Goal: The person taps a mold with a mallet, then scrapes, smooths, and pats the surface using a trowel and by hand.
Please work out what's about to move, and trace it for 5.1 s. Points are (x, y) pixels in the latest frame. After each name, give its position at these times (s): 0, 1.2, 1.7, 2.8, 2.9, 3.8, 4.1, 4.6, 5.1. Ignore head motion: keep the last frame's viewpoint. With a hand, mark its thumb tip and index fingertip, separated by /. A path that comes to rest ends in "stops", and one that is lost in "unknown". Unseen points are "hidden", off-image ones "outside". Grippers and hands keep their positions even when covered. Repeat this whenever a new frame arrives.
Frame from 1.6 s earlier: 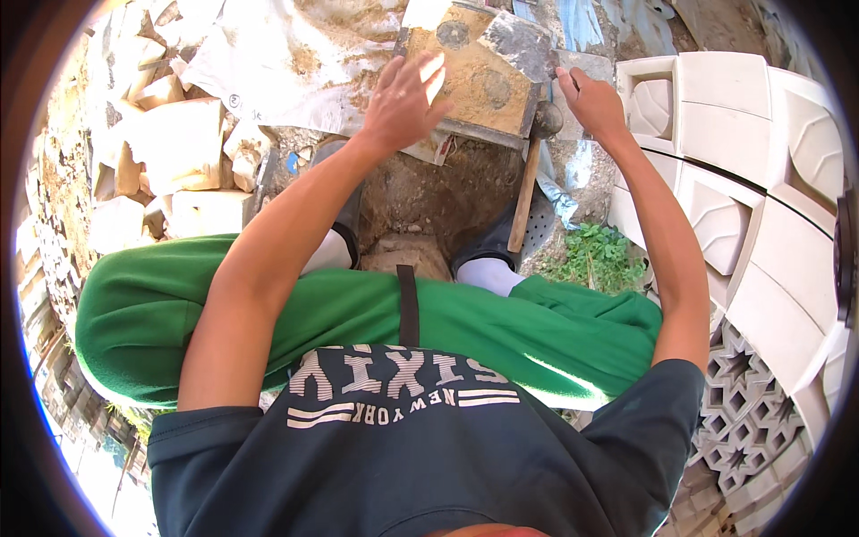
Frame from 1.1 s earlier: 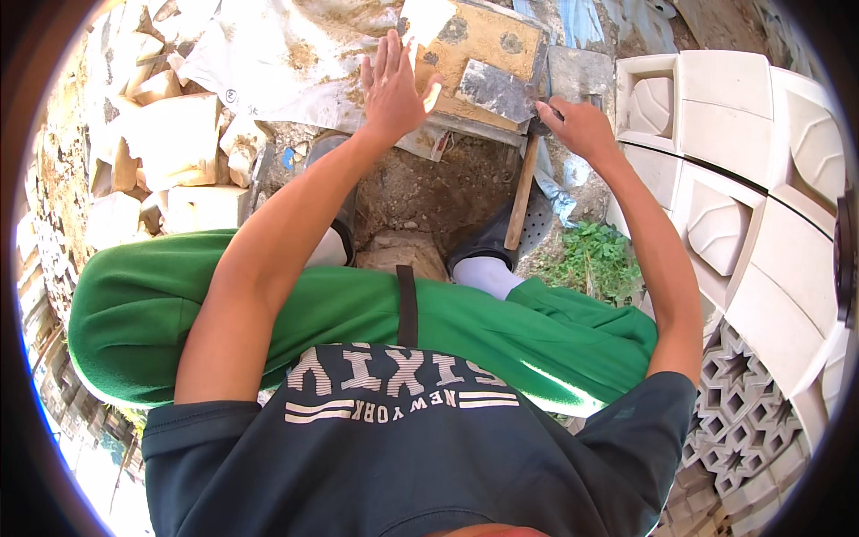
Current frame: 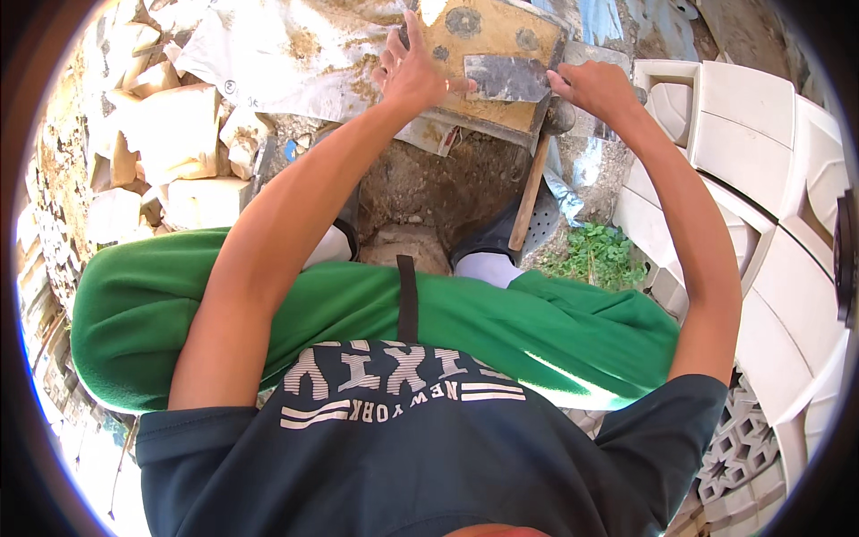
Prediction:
metal trowel with rectangular blade: (518, 79) (572, 111) (587, 114) (571, 119) (553, 105) (556, 101) (565, 74) (463, 32) (455, 48)
left hand: (473, 85)/(406, 17) (457, 68)/(454, 59) (339, 32)/(325, 39) outside (344, 12)/outside (491, 117)/(480, 70) (471, 46)/(467, 10) (447, 4)/outside (451, 24)/(428, 1)
right hand: (552, 76)/(572, 83) (609, 131)/(619, 153) (615, 136)/(626, 163) (596, 146)/(610, 166) (582, 130)/(599, 148) (582, 133)/(598, 138) (567, 120)/(575, 98) (451, 70)/(465, 50) (439, 97)/(459, 65)

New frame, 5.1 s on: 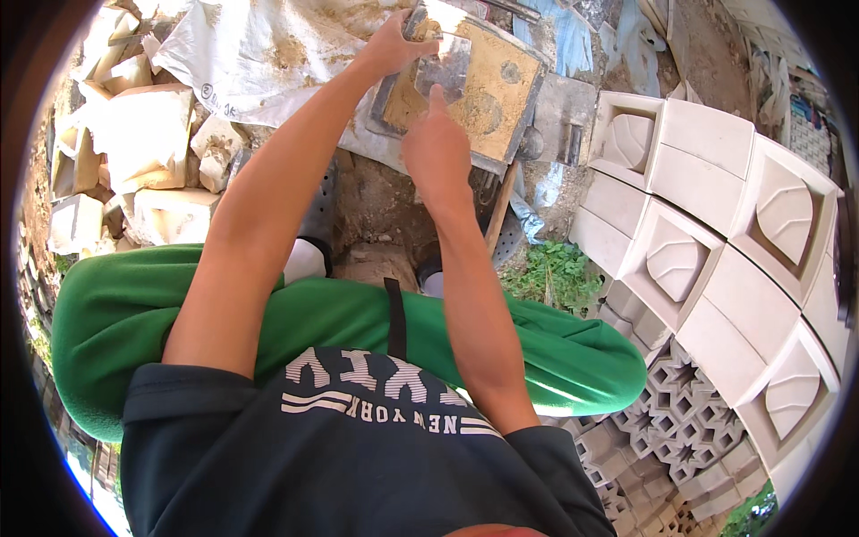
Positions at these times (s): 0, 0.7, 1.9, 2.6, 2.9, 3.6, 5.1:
metal trowel with rectangular blade: (443, 75) (546, 133) (521, 124) (442, 58) (476, 74) (436, 63) (472, 70)
left hand: (437, 47)/(414, 20) (459, 92)/(474, 55) (450, 61)/(441, 16) (434, 20)/outside (436, 10)/outside (441, 20)/(418, 3) (429, 43)/(435, 22)
right hand: (423, 123)/(443, 92) (535, 169)/(543, 151) (511, 158)/(519, 139) (435, 93)/(450, 76) (457, 105)/(474, 91) (412, 99)/(430, 86) (453, 102)/(469, 87)

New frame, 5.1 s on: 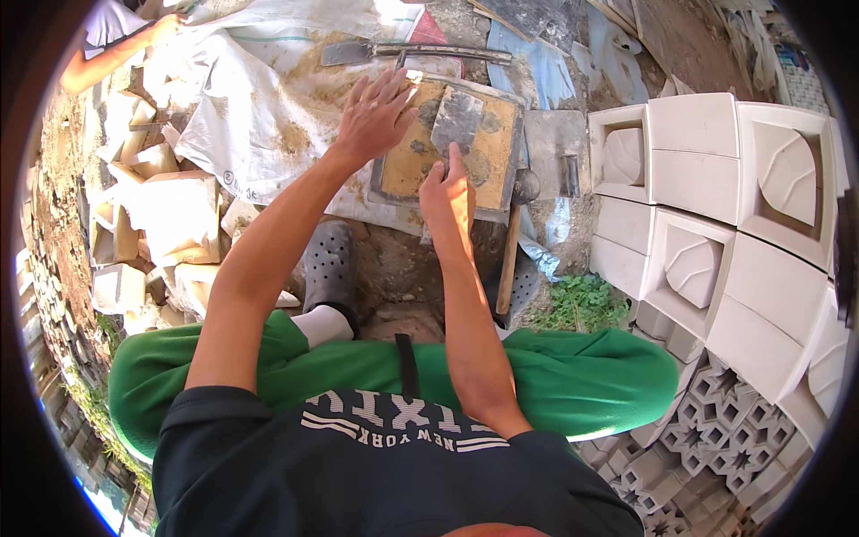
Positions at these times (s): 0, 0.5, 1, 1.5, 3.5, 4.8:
metal trowel with rectangular blade: (455, 129) (454, 133) (454, 132) (452, 132) (412, 119) (414, 159)
left hand: (413, 111)/(415, 90) (406, 86)/(406, 82) (405, 82)/(404, 78) (405, 81)/(402, 75) (422, 95)/(390, 82) (425, 136)/(369, 118)
right hand: (443, 164)/(458, 145) (439, 169)/(455, 148) (439, 171)/(453, 151) (436, 172)/(450, 153) (396, 162)/(415, 136) (392, 211)/(417, 175)

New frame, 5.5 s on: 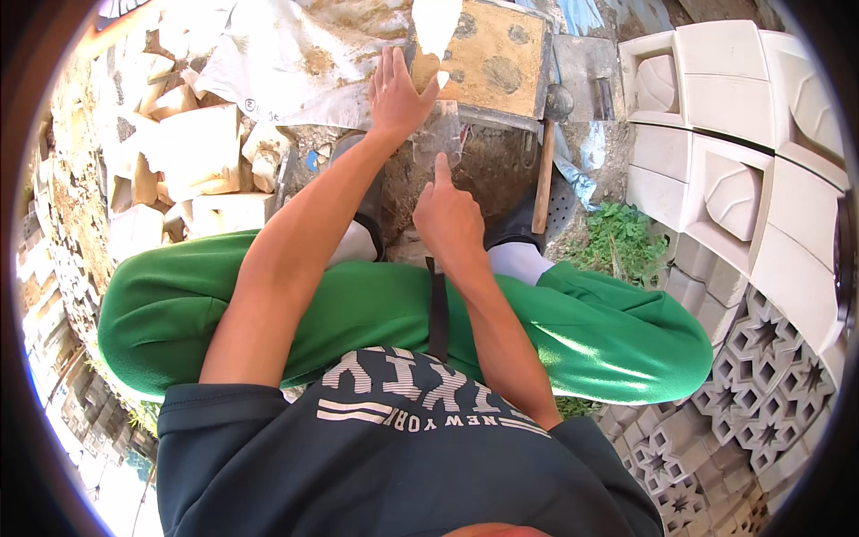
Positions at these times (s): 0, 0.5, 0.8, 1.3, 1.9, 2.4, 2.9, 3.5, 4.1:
metal trowel with rectangular blade: (436, 142) (469, 129) (480, 124) (490, 55) (467, 35) (469, 59) (468, 105) (461, 39) (442, 63)
left hand: (442, 81)/(390, 51) (442, 17)/outside (477, 15)/outside outside (467, 21)/outside (469, 40)/(407, 1) (459, 48)/(438, 3) (422, 5)/outside (439, 52)/(380, 33)
right hand: (429, 193)/(451, 159) (463, 176)/(474, 155) (474, 169)/(485, 150) (481, 88)/(493, 78) (450, 74)/(473, 51) (453, 94)/(469, 77) (464, 143)/(478, 125) (456, 69)/(470, 59) (431, 107)/(453, 79)

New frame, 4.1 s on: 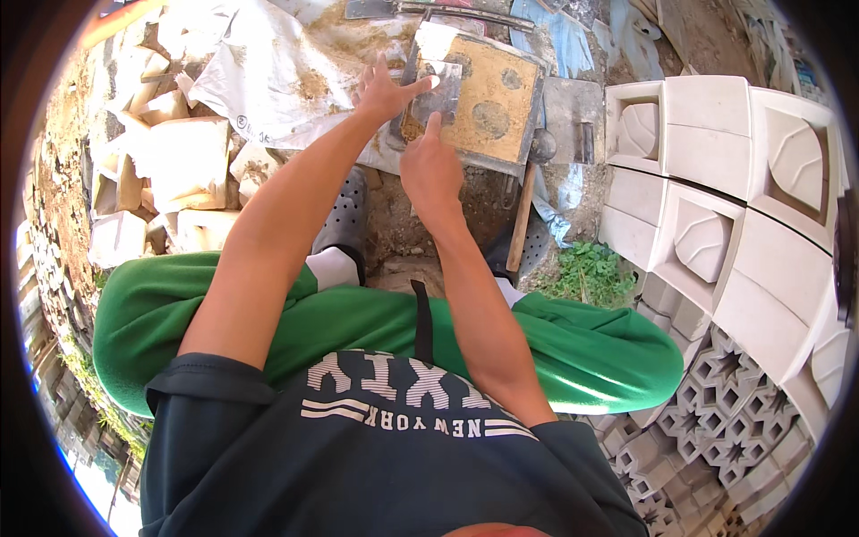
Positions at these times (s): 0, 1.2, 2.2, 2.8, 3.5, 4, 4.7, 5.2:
metal trowel with rectangular blade: (435, 101) (481, 131) stops
left hand: (432, 85)/(375, 59) (415, 90)/(414, 67) (416, 69)/(414, 60) (429, 82)/(425, 75) (420, 59)/(422, 51) (429, 53)/(427, 53) (427, 65)/(432, 64) (405, 42)/(386, 30)
right hand: (420, 145)/(444, 117) (474, 168)/(480, 151) (465, 166)/(481, 145) (462, 167)/(479, 145) (461, 169)/(479, 145) (462, 169)/(481, 145) (469, 169)/(486, 145) (470, 169)/(485, 148)

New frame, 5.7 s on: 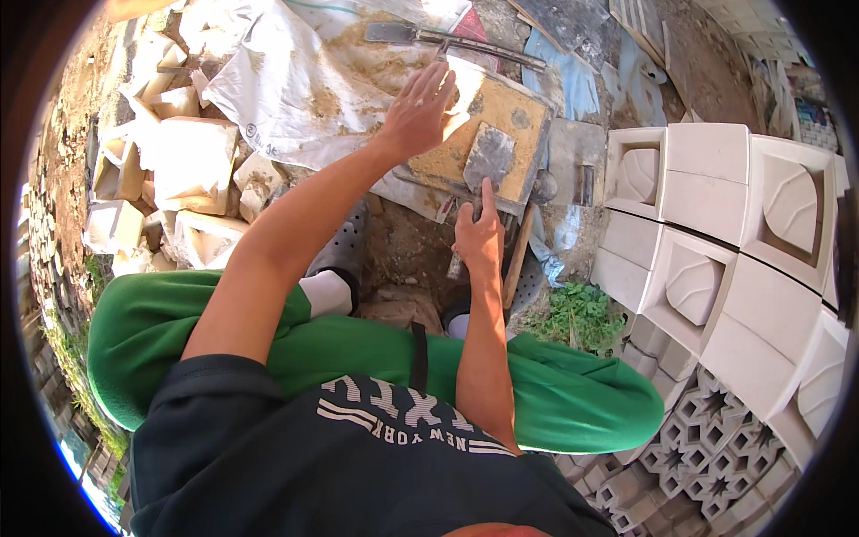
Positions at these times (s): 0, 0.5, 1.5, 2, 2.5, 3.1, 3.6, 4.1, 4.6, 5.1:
metal trowel with rectangular blade: (487, 164) (488, 164) (558, 207) (566, 210) (579, 217) (582, 208) (530, 173) (480, 155) (440, 169) (464, 135)
left hand: (459, 116)/(453, 71) (446, 84)/(424, 50) (532, 174)/(535, 132) (537, 181)/(536, 139) (516, 174)/(508, 132) (493, 273)/(522, 246) (396, 300)/(430, 290) (365, 151)/(347, 126) (371, 145)/(362, 130) (351, 137)/(344, 126)
right hand: (468, 206)/(486, 186) (469, 207)/(486, 187) (530, 230)/(551, 229) (537, 232)/(553, 231) (549, 235)/(567, 239) (552, 230)/(569, 229) (511, 215)/(533, 194) (478, 209)/(487, 179) (469, 217)/(465, 181) (474, 189)/(477, 160)

